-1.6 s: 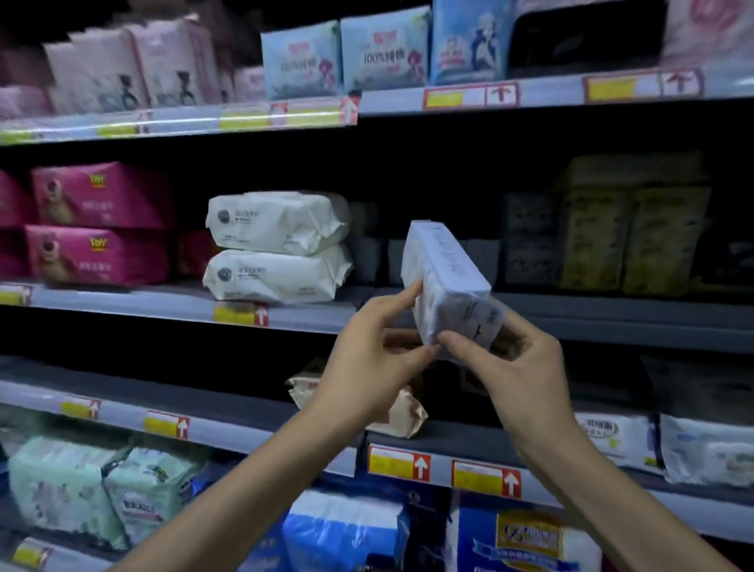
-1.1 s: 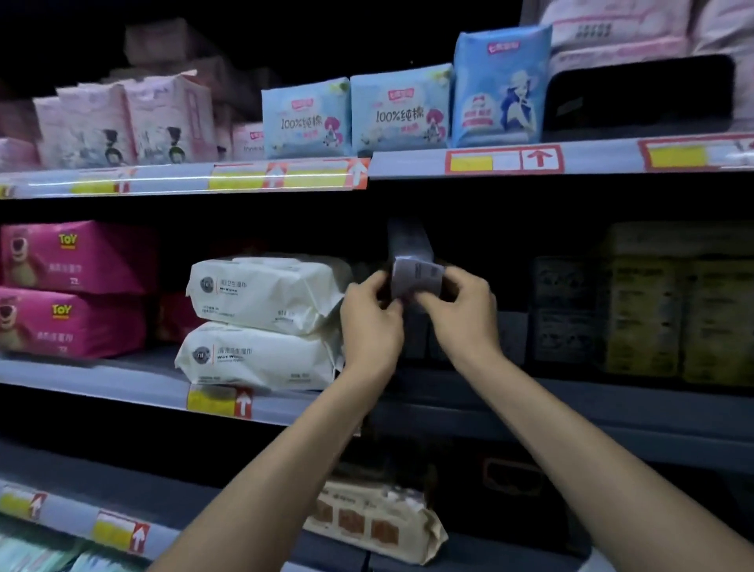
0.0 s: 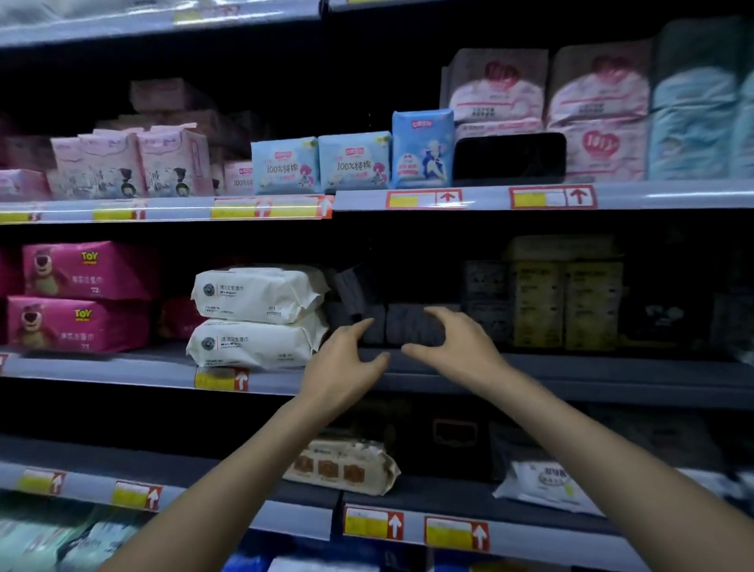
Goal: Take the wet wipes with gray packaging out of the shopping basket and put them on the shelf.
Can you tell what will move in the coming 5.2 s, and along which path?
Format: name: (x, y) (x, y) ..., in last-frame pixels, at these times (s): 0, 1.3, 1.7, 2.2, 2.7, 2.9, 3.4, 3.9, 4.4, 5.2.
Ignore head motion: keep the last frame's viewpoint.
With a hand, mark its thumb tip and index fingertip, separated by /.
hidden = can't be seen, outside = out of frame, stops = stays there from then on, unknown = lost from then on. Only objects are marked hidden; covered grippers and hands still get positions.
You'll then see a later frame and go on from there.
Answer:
gray wet wipes multipack: hidden outside outside outside outside outside outside outside outside (475, 517)
left hand: (391, 350)/(372, 313) outside outside outside outside outside outside outside outside outside/(414, 472)
right hand: (402, 343)/(426, 303) outside outside outside outside outside outside outside outside outside/(504, 535)

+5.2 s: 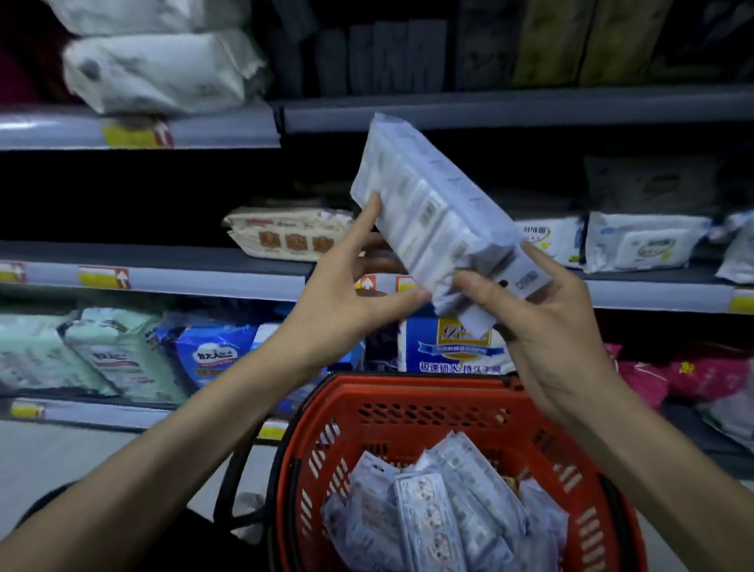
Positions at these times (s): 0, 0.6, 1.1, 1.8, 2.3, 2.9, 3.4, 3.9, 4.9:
gray wet wipes multipack: (438, 215) (407, 41) outside outside outside stops
gray wet wipes multipack: (430, 522) (430, 522) (430, 522) (430, 522) (430, 522) (430, 522) (430, 522) (436, 522) (427, 443)
left hand: (418, 293)/(373, 198) (402, 146)/(363, 32) (339, 30)/outside (328, 71)/(304, 32) (348, 59)/(331, 4) (415, 230)/(408, 142) (428, 450)/(423, 383) (443, 511)/(415, 452) (415, 421)/(405, 413)
right hand: (468, 282)/(471, 238) (417, 125)/(426, 70) outside (328, 29)/(356, 5) (359, 7)/outside (449, 232)/(476, 120) (476, 469)/(464, 402) (507, 559)/(486, 522) (496, 506)/(457, 426)

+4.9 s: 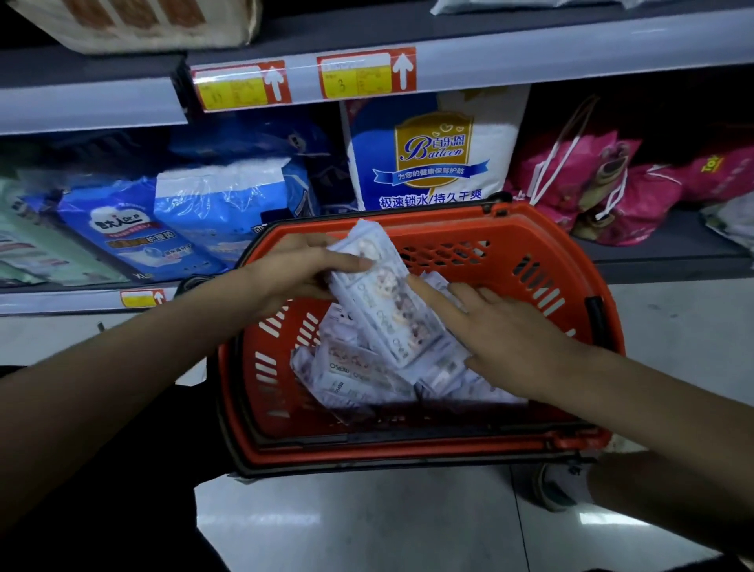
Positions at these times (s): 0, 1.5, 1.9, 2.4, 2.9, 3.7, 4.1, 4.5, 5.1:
gray wet wipes multipack: (383, 295) (349, 188) (321, 177) (264, 58) hidden hidden hidden hidden hidden
left hand: (368, 271)/(359, 263) (316, 193)/(321, 225) (310, 161)/(346, 178) (276, 90)/(304, 77) unknown
right hand: (466, 347)/(418, 272) (453, 231)/(427, 218) (428, 255)/(424, 193) (493, 189)/(426, 124) unknown

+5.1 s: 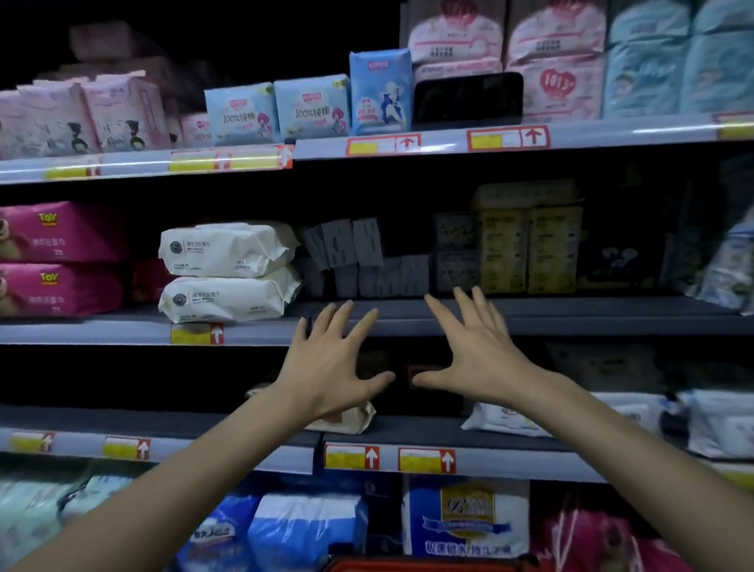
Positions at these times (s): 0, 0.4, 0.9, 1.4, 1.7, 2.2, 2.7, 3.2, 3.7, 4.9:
gray wet wipes multipack: outside outside outside outside outside outside outside outside outside (426, 543)
left hand: (394, 369)/(374, 303) (422, 526)/(405, 438) outside outside outside outside outside outside (401, 564)/outside (394, 509)/(403, 502)
right hand: (408, 374)/(430, 287) (466, 540)/(462, 438) outside outside outside outside outside outside outside outside

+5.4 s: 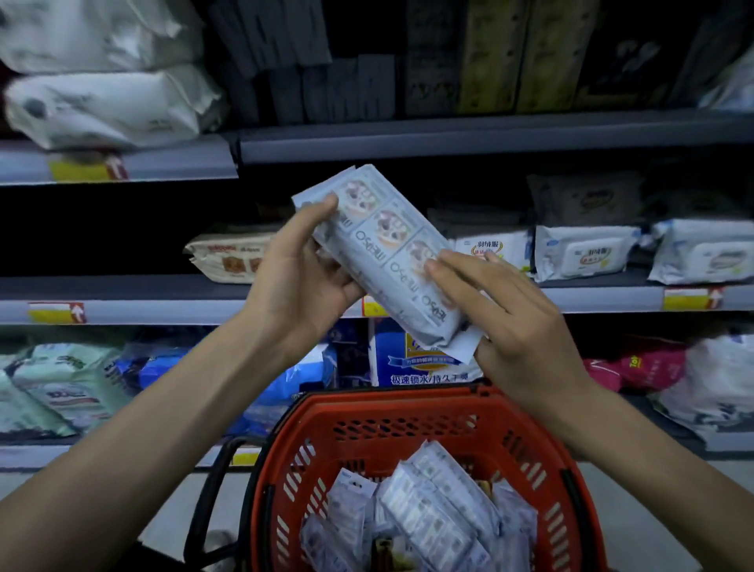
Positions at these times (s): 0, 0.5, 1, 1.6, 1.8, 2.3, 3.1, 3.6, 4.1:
gray wet wipes multipack: (386, 256) (394, 70) outside (341, 13) (341, 14) (343, 22) (343, 22) hidden hidden
left hand: (338, 206)/(361, 215) (379, 147)/(369, 59) (356, 55)/(361, 16) (330, 66)/(329, 69) (335, 87)/(338, 68) (350, 117)/(328, 56) (391, 358)/(375, 286) (414, 514)/(404, 446) (440, 500)/(399, 460)
right hand: (510, 314)/(445, 258) (397, 156)/(420, 83) (344, 34)/(361, 5) (349, 46)/(363, 45) (337, 54)/(374, 32) (372, 93)/(401, 43) (426, 362)/(433, 280) (477, 545)/(466, 502) (491, 558)/(481, 533)

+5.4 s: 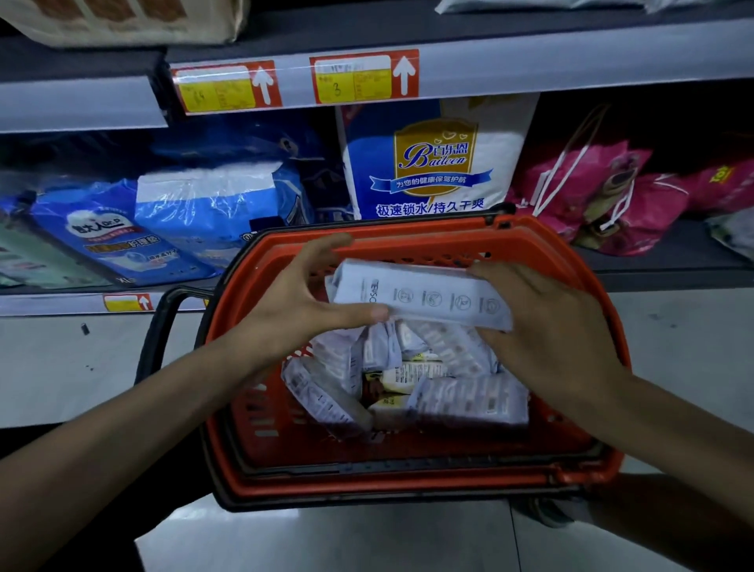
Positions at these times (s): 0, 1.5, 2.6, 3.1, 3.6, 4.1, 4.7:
gray wet wipes multipack: (421, 295) (405, 250) outside hidden hidden hidden hidden
left hand: (389, 314)/(359, 250) (352, 256)/(388, 220) (290, 18)/(332, 49) unknown
right hand: (482, 322)/(476, 273) (481, 282)/(470, 275) (521, 183)/(544, 89) outside unknown

